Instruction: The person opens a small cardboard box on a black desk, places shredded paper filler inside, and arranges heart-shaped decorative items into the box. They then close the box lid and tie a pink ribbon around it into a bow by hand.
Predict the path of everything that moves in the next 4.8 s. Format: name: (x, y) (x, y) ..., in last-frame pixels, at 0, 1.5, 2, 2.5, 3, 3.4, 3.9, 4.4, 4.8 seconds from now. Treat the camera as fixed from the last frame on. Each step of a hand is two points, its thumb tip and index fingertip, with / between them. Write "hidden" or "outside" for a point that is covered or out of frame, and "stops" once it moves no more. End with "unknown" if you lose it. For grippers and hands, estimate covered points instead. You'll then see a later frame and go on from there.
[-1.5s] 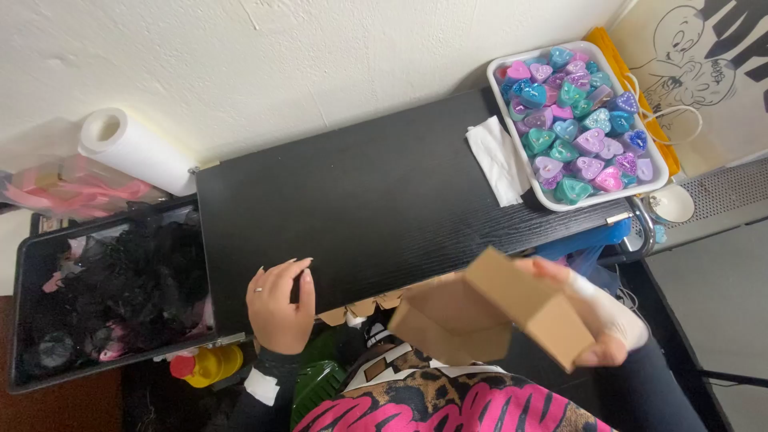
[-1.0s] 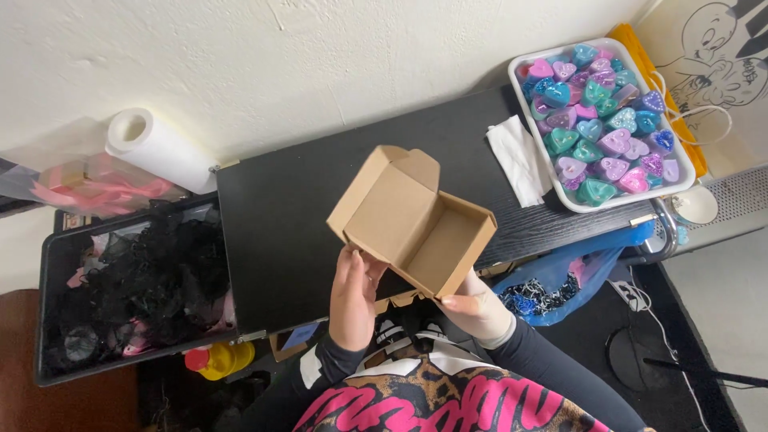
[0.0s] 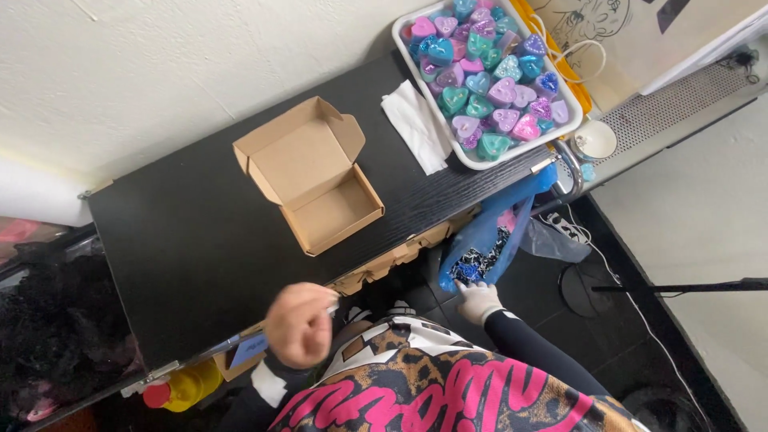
blue plastic bag: (490, 238) (475, 247) (462, 246) (467, 245) (466, 240) stops
bunch of black, white and blue shredded paper: (472, 268) (425, 276) (426, 272) (433, 265) (417, 269) (427, 263) (419, 267) (431, 258) (422, 264)
left hand: (321, 305)/(326, 295) (399, 286)/(400, 266) (406, 286)/(396, 260) (405, 282)/(396, 258) (410, 294)/(401, 267) (398, 291)/(396, 275) (396, 288)/(397, 279) (404, 280)/(394, 280) (398, 286)/(393, 277)
right hand: (453, 304)/(454, 278) (437, 279)/(431, 263) (444, 258)/(447, 251) (463, 257)/(461, 238) (421, 265)/(417, 252) (451, 254)/(445, 237) (442, 271)/(427, 252) (465, 250)/(463, 229) (428, 265)/(415, 254)

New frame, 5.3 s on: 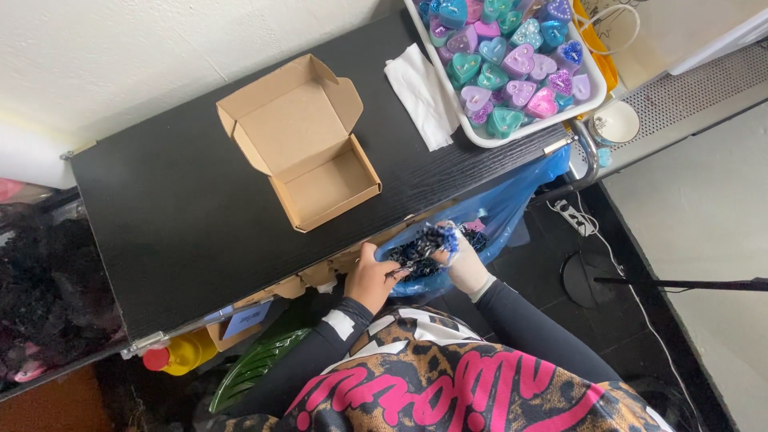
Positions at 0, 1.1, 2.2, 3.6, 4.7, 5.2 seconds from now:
blue plastic bag: (468, 232) (472, 227) (465, 216) stops
bunch of black, white and blue shredded paper: (422, 248) (435, 249) (308, 297) (274, 250) (335, 242) (306, 233)
left hand: (402, 275)/(398, 267) (404, 265)/(403, 243) (297, 271)/(324, 259) (211, 208)/(259, 161) (327, 214)/(349, 169) (221, 206)/(272, 152)
right hand: (432, 258)/(425, 237) (457, 252)/(440, 241) (311, 329)/(299, 304) (310, 277)/(266, 256) (334, 240)/(342, 218) (326, 295)/(307, 262)

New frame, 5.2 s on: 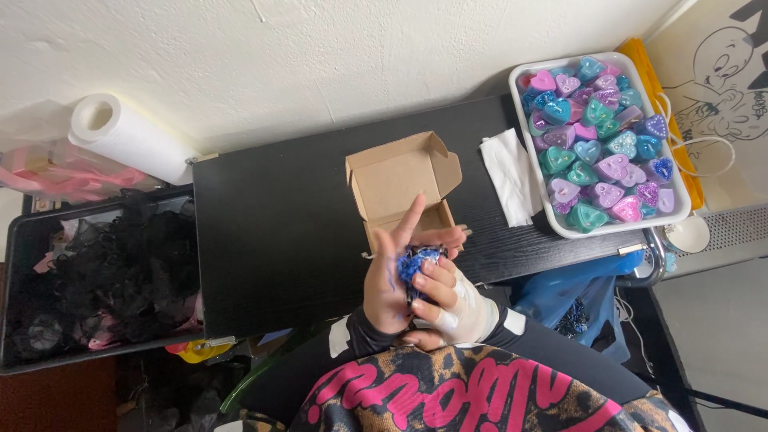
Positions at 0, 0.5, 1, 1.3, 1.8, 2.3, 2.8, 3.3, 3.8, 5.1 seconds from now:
small brown cardboard box: (403, 200) (403, 200) (419, 208) (416, 211) (414, 210) (411, 216) (411, 216) (411, 216) (411, 216) (406, 211)
bunch of black, white and blue shredded paper: (420, 271) (414, 248) (429, 244) (419, 242) (414, 243) (410, 250) (410, 251) (411, 246) (408, 247) (414, 239)
left hand: (359, 232)/(419, 200) (414, 243)/(426, 225) (451, 274)/(447, 206) (397, 281)/(390, 245) (416, 295)/(387, 265) (403, 287)/(391, 255) (396, 291)/(391, 256) (416, 304)/(395, 258) (387, 281)/(383, 260) (356, 254)/(361, 212)
right hand: (414, 328)/(410, 295) (439, 286)/(443, 226) (450, 278)/(452, 266) (451, 291)/(459, 264) (430, 295)/(436, 254) (434, 286)/(433, 254) (427, 297)/(432, 269) (430, 291)/(432, 260) (431, 280)/(432, 253) (369, 307)/(386, 257)

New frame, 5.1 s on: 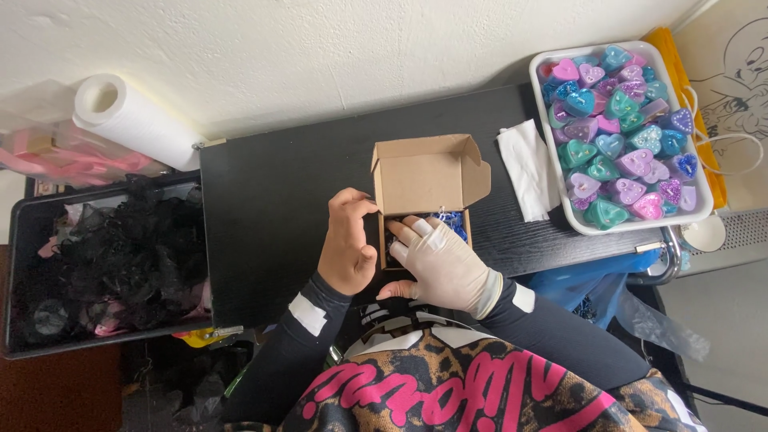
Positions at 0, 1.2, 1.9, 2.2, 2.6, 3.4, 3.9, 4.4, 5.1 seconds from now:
left hand: (371, 249)/(375, 205) (370, 252)/(373, 201) (422, 291)/(398, 208) (419, 280)/(400, 211) (418, 277)/(399, 215) (421, 283)/(400, 214) (421, 277)/(404, 213) stops
right hand: (382, 303)/(400, 252) (388, 303)/(385, 261) (417, 279)/(430, 240) (433, 256)/(447, 226) (408, 274)/(421, 238) (399, 292)/(409, 253) (437, 288)/(444, 268) (421, 283)/(428, 267) (419, 278)/(424, 263)

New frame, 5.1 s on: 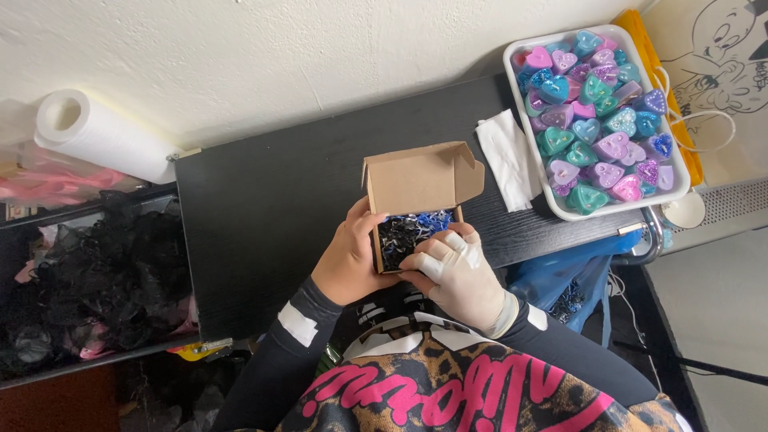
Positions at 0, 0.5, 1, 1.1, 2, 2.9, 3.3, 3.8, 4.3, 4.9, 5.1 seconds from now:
white paper towel sheet: (508, 160) (508, 160) (508, 160) (508, 160) (641, 240) (526, 260) (457, 273) (425, 318) (423, 294) (468, 291) (465, 321)
teal heart-shaped ornament: (587, 198) (587, 198) (587, 198) (587, 198) (587, 198) (432, 310) (421, 306) (420, 303) (419, 300) (436, 299) (448, 296)
left hand: (408, 273)/(383, 214) (412, 274)/(386, 215) (406, 271)/(382, 212) (406, 270)/(383, 212) (416, 277)/(365, 236) (416, 308)/(435, 280) (413, 327)/(420, 269) (421, 334)/(405, 247) (432, 331)/(403, 247) (449, 335)/(440, 280) (466, 327)/(460, 283)
right hand: (406, 279)/(409, 264) (412, 286)/(417, 264) (487, 216)/(493, 196) (495, 202)/(509, 169) (587, 228)/(627, 223) (447, 339)/(435, 288) (460, 311)/(447, 250) (438, 330)/(435, 312) (436, 314)/(438, 296) (470, 279)/(451, 255) (475, 305)/(428, 281)

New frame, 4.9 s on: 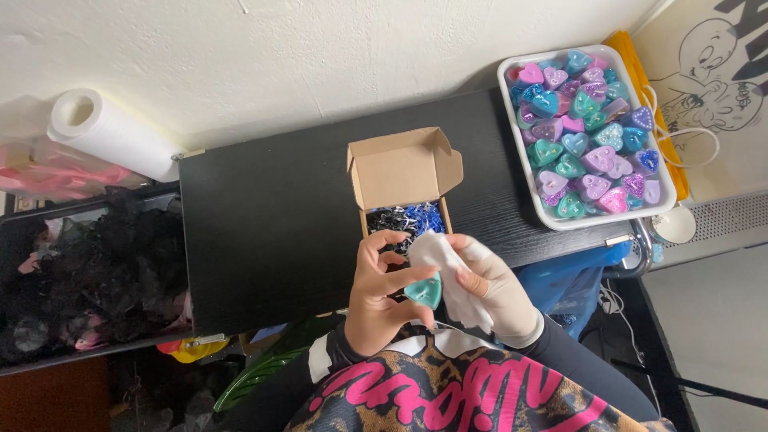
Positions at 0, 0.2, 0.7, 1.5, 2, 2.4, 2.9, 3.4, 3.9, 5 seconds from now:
white paper towel sheet: (450, 276) (444, 304) (446, 323) hidden hidden hidden (430, 276) (443, 277) (459, 281) (451, 337)
teal heart-shaped ornament: (424, 290) (437, 288) (430, 296) (344, 253) stops
pink heart-shaped ornament: (613, 199) (613, 199) (613, 199) (613, 199) (582, 223) (421, 280) (419, 292) (427, 296) (409, 278) (428, 295)
left hand: (434, 322)/(426, 269) (451, 315)/(445, 272) (438, 323)/(442, 277) (357, 268)/(341, 237) (353, 270)/(337, 235) (418, 294)/(421, 251) (413, 301)/(403, 238) (428, 316)/(411, 238) (411, 302)/(411, 257) (440, 324)/(437, 273)
right hand: (456, 270)/(439, 248) (460, 293)/(417, 273) (443, 298)/(424, 307) (594, 208)/(649, 211) (565, 237)/(600, 221) (421, 312)/(427, 268) (438, 296)/(420, 277) (448, 301)/(431, 282) (451, 301)/(443, 282) (445, 302)/(437, 322)

